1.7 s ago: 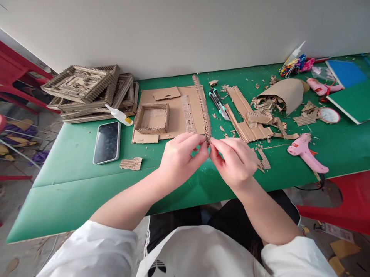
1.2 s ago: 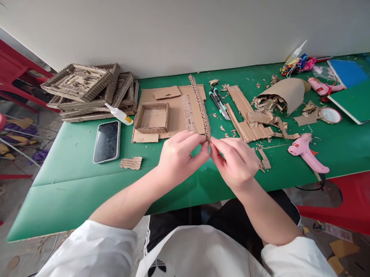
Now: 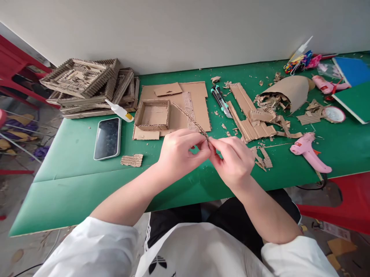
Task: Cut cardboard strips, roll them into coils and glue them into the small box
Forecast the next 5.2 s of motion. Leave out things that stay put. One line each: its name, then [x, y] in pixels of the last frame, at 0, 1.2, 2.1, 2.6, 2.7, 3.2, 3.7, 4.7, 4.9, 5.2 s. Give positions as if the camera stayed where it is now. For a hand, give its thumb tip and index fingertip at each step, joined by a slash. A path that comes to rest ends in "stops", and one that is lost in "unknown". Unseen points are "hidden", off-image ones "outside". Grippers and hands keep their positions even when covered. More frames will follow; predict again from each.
narrow corrugated cardboard strip: [193, 122] [211, 132] [201, 126] [209, 136] [210, 140] [212, 148] [214, 143] [216, 131] [217, 129] [212, 127]
left hand: [203, 141]/[201, 153] [218, 146]/[209, 149] [214, 152]/[209, 157] [212, 162]/[205, 174] [210, 162]/[205, 175] [205, 158]/[198, 168] [203, 155]/[197, 167] [201, 153]/[192, 163] [205, 157]/[198, 162] [218, 157]/[212, 133]
right hand: [209, 144]/[207, 143] [218, 142]/[216, 144] [220, 147]/[221, 146] [222, 149]/[227, 151] [225, 147]/[229, 150] [235, 136]/[241, 144] [243, 126]/[247, 135] [240, 132]/[237, 126] [227, 140]/[221, 129] [222, 138]/[214, 132]

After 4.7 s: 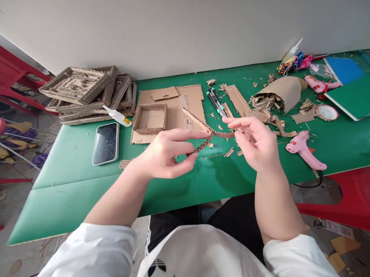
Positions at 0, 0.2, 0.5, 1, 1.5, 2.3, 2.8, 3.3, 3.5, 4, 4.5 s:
narrow corrugated cardboard strip: [209, 132] [211, 131] [206, 129] [202, 143] [202, 151] [210, 154] [211, 152] [210, 147] [209, 146] [215, 143] [203, 140]
left hand: [196, 154]/[187, 165] [200, 158]/[194, 164] [211, 158]/[206, 134] [206, 154]/[197, 160] [205, 164]/[201, 172] [192, 162]/[191, 169] [186, 159]/[184, 167] [177, 156]/[173, 164] [175, 155]/[173, 161] [204, 143]/[215, 128] [208, 146]/[209, 132]
right hand: [233, 133]/[229, 128] [221, 141]/[215, 131] [216, 139]/[208, 134] [213, 152]/[207, 152] [217, 158]/[209, 157] [239, 149]/[231, 148] [245, 146]/[239, 144] [263, 138]/[258, 136] [266, 137]/[262, 134] [247, 140]/[238, 137] [235, 149]/[228, 134]

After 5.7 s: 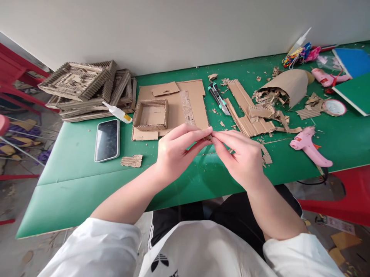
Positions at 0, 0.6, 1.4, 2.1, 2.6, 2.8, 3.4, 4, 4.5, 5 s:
narrow corrugated cardboard strip: [209, 138] [208, 142] [209, 142] [222, 136] [218, 129] [215, 139] [192, 115] [209, 142] [210, 142] [216, 152]
left hand: [209, 141]/[216, 132] [210, 141]/[216, 132] [210, 137]/[210, 126] [218, 140]/[224, 139] [213, 136]/[211, 137] [213, 140]/[217, 139] [194, 117]/[192, 107] [211, 141]/[212, 129] [212, 141]/[213, 132] [218, 144]/[217, 135]
right hand: [215, 140]/[207, 137] [215, 138]/[210, 139] [213, 139]/[210, 132] [232, 120]/[230, 116] [234, 120]/[231, 111] [236, 117]/[234, 110] [205, 152]/[201, 146] [215, 136]/[215, 126] [216, 137]/[222, 133] [217, 142]/[225, 134]

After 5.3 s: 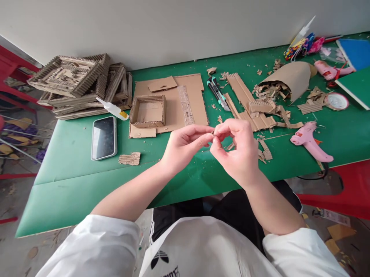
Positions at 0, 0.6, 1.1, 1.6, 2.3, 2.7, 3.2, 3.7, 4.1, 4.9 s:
narrow corrugated cardboard strip: [213, 136] [208, 133] [208, 135] [204, 124] [213, 124] [216, 120] [211, 122] stops
left hand: [216, 137]/[217, 132] [205, 126]/[203, 130] [212, 138]/[211, 125] [195, 120]/[195, 121] [199, 132]/[202, 130] [210, 135]/[213, 123] [205, 129]/[210, 122] [210, 133]/[210, 125] [207, 133]/[210, 128] [213, 134]/[210, 127]
right hand: [216, 139]/[218, 133] [217, 140]/[217, 132] [213, 136]/[214, 132] [220, 133]/[222, 128] [218, 129]/[217, 123] [215, 132]/[214, 133] [231, 125]/[237, 125] [219, 137]/[222, 135] [211, 134]/[211, 131] [222, 129]/[214, 127]

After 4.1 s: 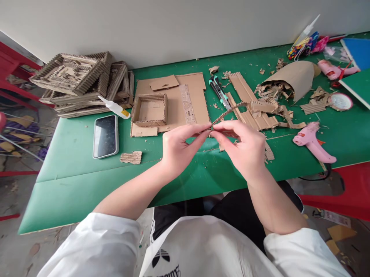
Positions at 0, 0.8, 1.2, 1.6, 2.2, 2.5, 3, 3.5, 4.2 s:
right hand: [214, 134]/[214, 130] [226, 128]/[217, 126] [222, 131]/[214, 132] [215, 133]/[212, 132] [219, 134]/[217, 139] [220, 137]/[222, 140] [215, 134]/[216, 131] [219, 135]/[219, 139] [220, 139]/[223, 144]

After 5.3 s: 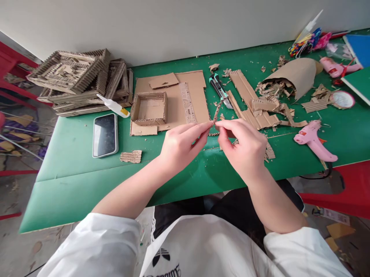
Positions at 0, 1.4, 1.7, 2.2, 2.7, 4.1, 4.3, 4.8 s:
narrow corrugated cardboard strip: [215, 119] [215, 123] [215, 125] [214, 120] [215, 122] [218, 122] [218, 121] [215, 128]
left hand: [207, 131]/[214, 127] [209, 131]/[215, 128] [209, 132]/[216, 129] [208, 130]/[215, 125] [210, 134]/[216, 123] [207, 123]/[208, 127] [206, 122]/[208, 124] [209, 130]/[214, 123]
right hand: [224, 129]/[213, 126] [216, 131]/[217, 132] [217, 131]/[215, 136] [219, 131]/[219, 134] [220, 133]/[221, 137] [244, 117]/[253, 122] [242, 116]/[243, 113] [217, 132]/[218, 124]

